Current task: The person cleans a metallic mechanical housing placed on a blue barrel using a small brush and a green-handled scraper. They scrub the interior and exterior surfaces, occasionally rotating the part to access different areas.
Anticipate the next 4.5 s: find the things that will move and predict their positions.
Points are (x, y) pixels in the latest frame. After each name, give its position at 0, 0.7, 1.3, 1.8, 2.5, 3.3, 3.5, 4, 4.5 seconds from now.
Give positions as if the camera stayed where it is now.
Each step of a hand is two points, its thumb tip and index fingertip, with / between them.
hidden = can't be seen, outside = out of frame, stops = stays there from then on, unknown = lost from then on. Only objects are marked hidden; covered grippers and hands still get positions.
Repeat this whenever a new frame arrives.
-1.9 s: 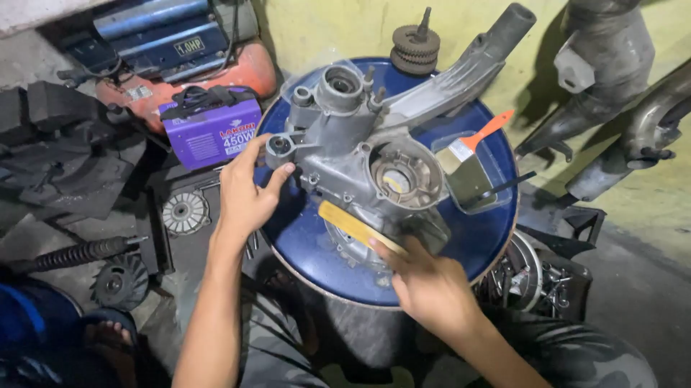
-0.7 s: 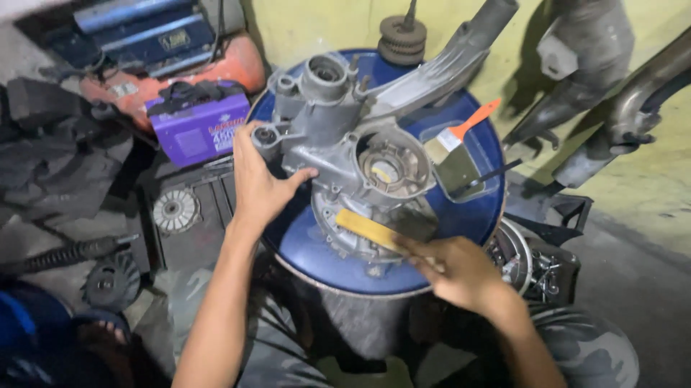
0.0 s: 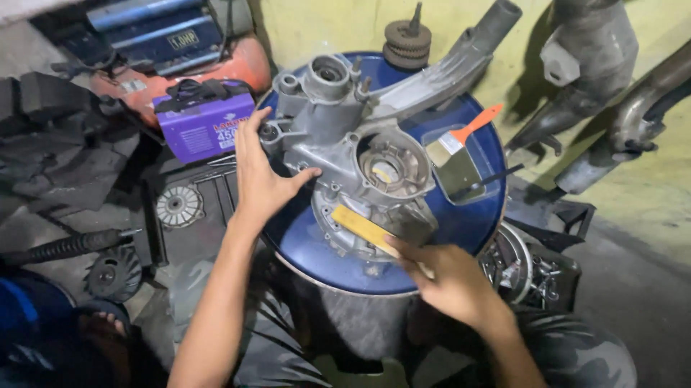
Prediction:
yellow wooden wire brush: (382, 240) (488, 161) (486, 136) stops
small black brush: (493, 178) (493, 178) (493, 178) (500, 183) (520, 176) (366, 211) (367, 212) (374, 198) (370, 187)
left hand: (321, 167)/(267, 111) (313, 154)/(273, 118) (312, 154)/(273, 117) (309, 155)/(272, 117) (335, 171)/(269, 129) (285, 159)/(269, 152) stops
right hand: (403, 262)/(385, 240) (531, 169)/(526, 171) (523, 175)/(501, 161) (498, 194)/(483, 182) (534, 184)/(520, 174) (383, 249)/(374, 217) (379, 243)/(370, 225) (377, 231)/(378, 209) (388, 239)/(379, 193)

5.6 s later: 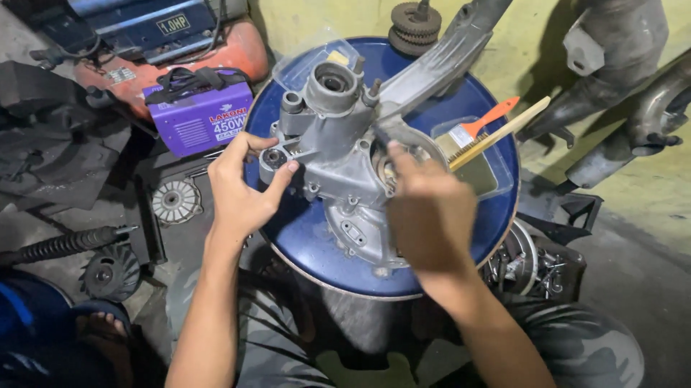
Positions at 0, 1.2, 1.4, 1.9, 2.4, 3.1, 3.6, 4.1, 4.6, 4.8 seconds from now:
small black brush: (389, 142) (418, 101) (380, 135) (424, 99) (399, 136) (405, 130) (414, 128) (396, 149) (371, 170) (414, 135)
left hand: (297, 160)/(276, 144) (292, 162)/(273, 149) (292, 162)/(273, 149) (292, 164)/(275, 149) (295, 164)/(276, 144) (295, 167)/(276, 140) (284, 172)/(278, 137) stops
right hand: (412, 177)/(394, 151) (436, 94)/(436, 103) (383, 133)/(377, 131) (441, 101)/(433, 94) (409, 133)/(406, 134) (417, 129)/(417, 135) (427, 135)/(436, 137) (412, 149)/(410, 150) (386, 164)/(380, 164) (427, 134)/(420, 138)

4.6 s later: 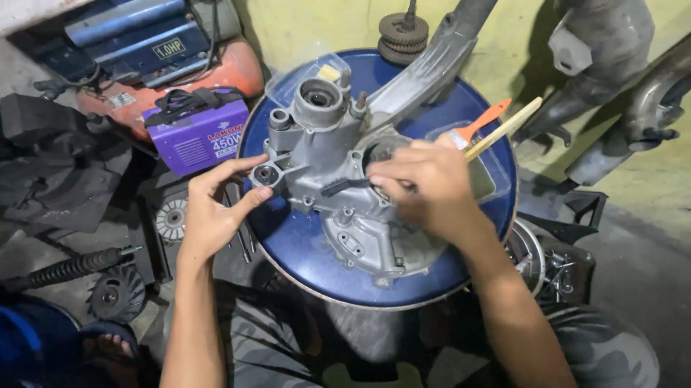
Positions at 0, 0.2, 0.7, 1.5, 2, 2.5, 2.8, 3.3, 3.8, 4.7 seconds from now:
small black brush: (361, 182) (401, 145) (351, 172) (352, 177) (352, 174) (356, 174) (344, 206) (338, 188) (331, 164) (310, 152)
right hand: (375, 175)/(369, 175) (413, 144)/(407, 148) (363, 170)/(359, 167) (368, 172)/(358, 169) (366, 172)/(356, 168) (366, 173)/(358, 171) (365, 250)/(351, 217) (360, 217)/(342, 193) (349, 165)/(339, 160) (326, 147)/(327, 149)

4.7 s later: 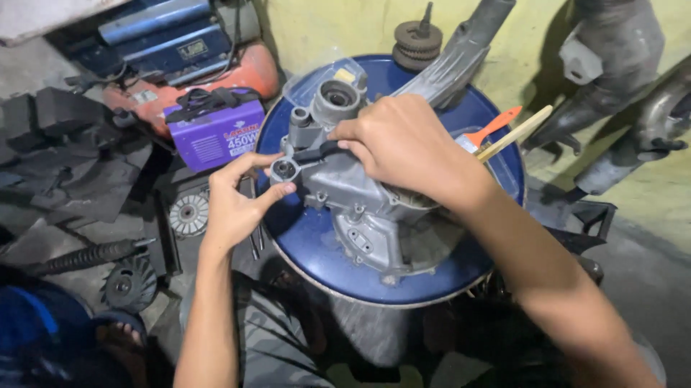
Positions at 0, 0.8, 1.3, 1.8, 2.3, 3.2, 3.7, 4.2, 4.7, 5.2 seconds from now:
gray metal engine housing: (367, 175) (365, 174) (364, 172) (366, 175) (362, 174) (355, 167) (363, 172) stops
small black brush: (328, 148) (345, 147) hidden hidden hidden (308, 136) (312, 148) (316, 140) (320, 132) (318, 143)
left hand: (293, 186)/(283, 157) (287, 186)/(268, 161) stops
right hand: (344, 143)/(344, 146) (363, 143)/(360, 143) (305, 137)/(303, 143) (275, 129)/(283, 143) (295, 132)/(297, 142) (330, 130)/(345, 131) (355, 131)/(359, 148) (324, 130)/(329, 144) (358, 110)/(367, 126) (351, 121)/(360, 133)

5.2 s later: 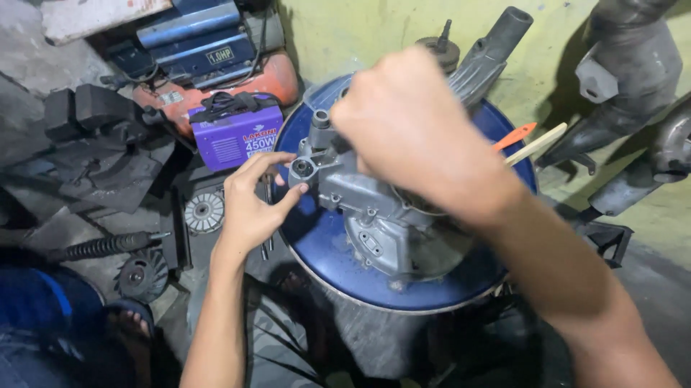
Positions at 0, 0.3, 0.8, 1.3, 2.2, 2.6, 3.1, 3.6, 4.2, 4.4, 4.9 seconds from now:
small black brush: (340, 145) hidden hidden hidden (356, 134) (388, 166) (390, 195) (365, 209) (378, 206) (371, 206) (363, 204)
right hand: (373, 127)/(381, 138) (338, 160)/(334, 150) (341, 155)/(339, 148) (339, 149)/(338, 148) (379, 149)/(379, 141) (401, 169)/(394, 171) (398, 195)/(400, 194) (379, 218)/(376, 216) (413, 214)/(393, 216) (403, 217)/(385, 215) (393, 214)/(383, 218)

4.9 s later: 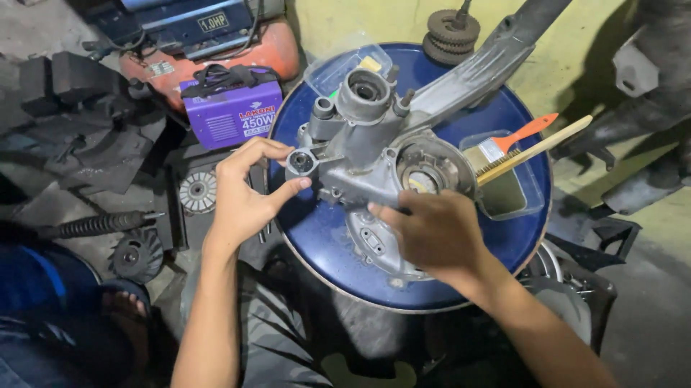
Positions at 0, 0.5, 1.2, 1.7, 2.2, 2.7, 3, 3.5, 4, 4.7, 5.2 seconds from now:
small black brush: (364, 204) (379, 191) (394, 183) (408, 196) (412, 170) (397, 175) (396, 173) (404, 201) (395, 172) (427, 154) (416, 144)
right hand: (397, 215)/(386, 220) (406, 198)/(388, 197) (414, 181)/(410, 189) (425, 193)/(422, 199) (433, 179)/(426, 174) (398, 225)/(408, 180) (413, 219)/(410, 172) (433, 259)/(414, 208) (417, 228)/(412, 177) (452, 169)/(437, 165) (418, 147)/(426, 150)

